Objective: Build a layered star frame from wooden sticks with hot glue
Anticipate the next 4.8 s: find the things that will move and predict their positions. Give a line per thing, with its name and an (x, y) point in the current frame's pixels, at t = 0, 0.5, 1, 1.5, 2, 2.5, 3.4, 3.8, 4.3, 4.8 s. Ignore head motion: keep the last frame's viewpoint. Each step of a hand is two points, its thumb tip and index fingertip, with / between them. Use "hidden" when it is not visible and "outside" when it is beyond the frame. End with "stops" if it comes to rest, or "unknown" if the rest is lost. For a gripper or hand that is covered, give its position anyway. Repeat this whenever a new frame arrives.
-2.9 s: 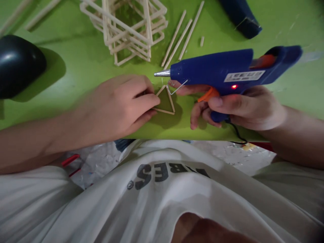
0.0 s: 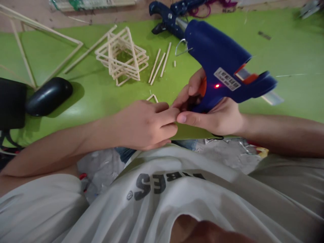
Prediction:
blue hot glue gun with orange trigger: (223, 65) (216, 65) (216, 66) (223, 49) (193, 62) (181, 62) (194, 88) (193, 85) (185, 83) (199, 83)
left hand: (168, 133)/(168, 128) (164, 136)/(165, 130) (164, 135)/(163, 132) (135, 112)/(142, 107) (144, 112)/(141, 116) (145, 112)/(141, 116) (143, 111)/(143, 109) (144, 113)/(143, 117) (144, 110)/(141, 114) (143, 113)/(140, 112)
right hand: (173, 126)/(192, 94) (174, 123)/(186, 89) (175, 115)/(190, 95) (203, 76)/(198, 84) (172, 100)/(159, 91) (138, 111)/(137, 95) (186, 113)/(172, 107) (183, 105)/(180, 110) (175, 122)/(165, 109) (196, 100)/(181, 108)

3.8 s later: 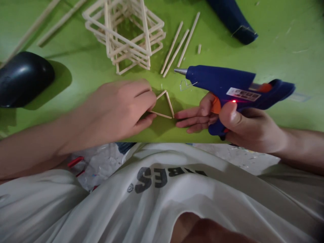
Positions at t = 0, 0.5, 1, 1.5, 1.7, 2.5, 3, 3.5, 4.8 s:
blue hot glue gun with orange trigger: (233, 88) (232, 88) (242, 86) (257, 72) (240, 96) (237, 90) stops
left hand: (151, 111)/(148, 115) (152, 109)/(147, 112) (150, 110)/(146, 109) (144, 111)/(135, 104) (144, 110)/(139, 101) (152, 88)/(148, 91) (141, 84)/(141, 85) (147, 88)/(152, 86) unknown
right hand: (210, 114)/(203, 117) (207, 142)/(187, 118) (232, 110)/(203, 113) (259, 96)/(222, 96) (252, 118)/(210, 109) (245, 102)/(208, 108) (256, 97)/(207, 109) (257, 98)/(207, 110) (247, 105)/(207, 110)

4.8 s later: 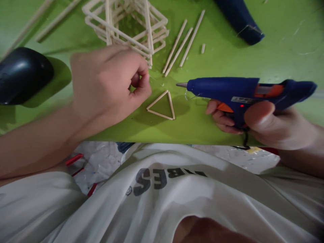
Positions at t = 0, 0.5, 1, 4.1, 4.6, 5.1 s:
blue hot glue gun with orange trigger: (239, 93) (239, 94) (237, 93) (241, 103) (228, 95) (226, 92)
right hand: (253, 109)/(210, 111) (260, 112)/(210, 111) (248, 112)/(208, 111) (225, 124)/(208, 114) (220, 116)/(209, 107) (217, 115)/(208, 113)

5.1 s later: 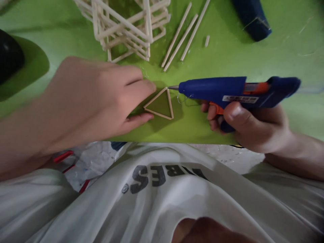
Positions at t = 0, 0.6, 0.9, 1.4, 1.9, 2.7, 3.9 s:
right hand: (219, 117)/(209, 114) (220, 108)/(213, 121) (222, 106)/(216, 122) (221, 107)/(215, 117) (220, 108)/(220, 122) (225, 109)/(216, 118) (224, 100)/(206, 109)

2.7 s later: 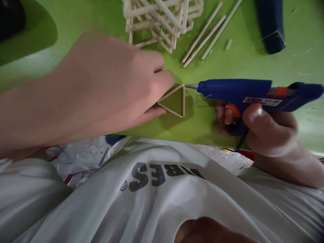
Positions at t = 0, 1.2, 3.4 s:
left hand: (159, 105)/(157, 77) (157, 106)/(152, 82) (159, 105)/(157, 81)
right hand: (241, 112)/(229, 120) (245, 102)/(220, 110) (249, 103)/(226, 109)

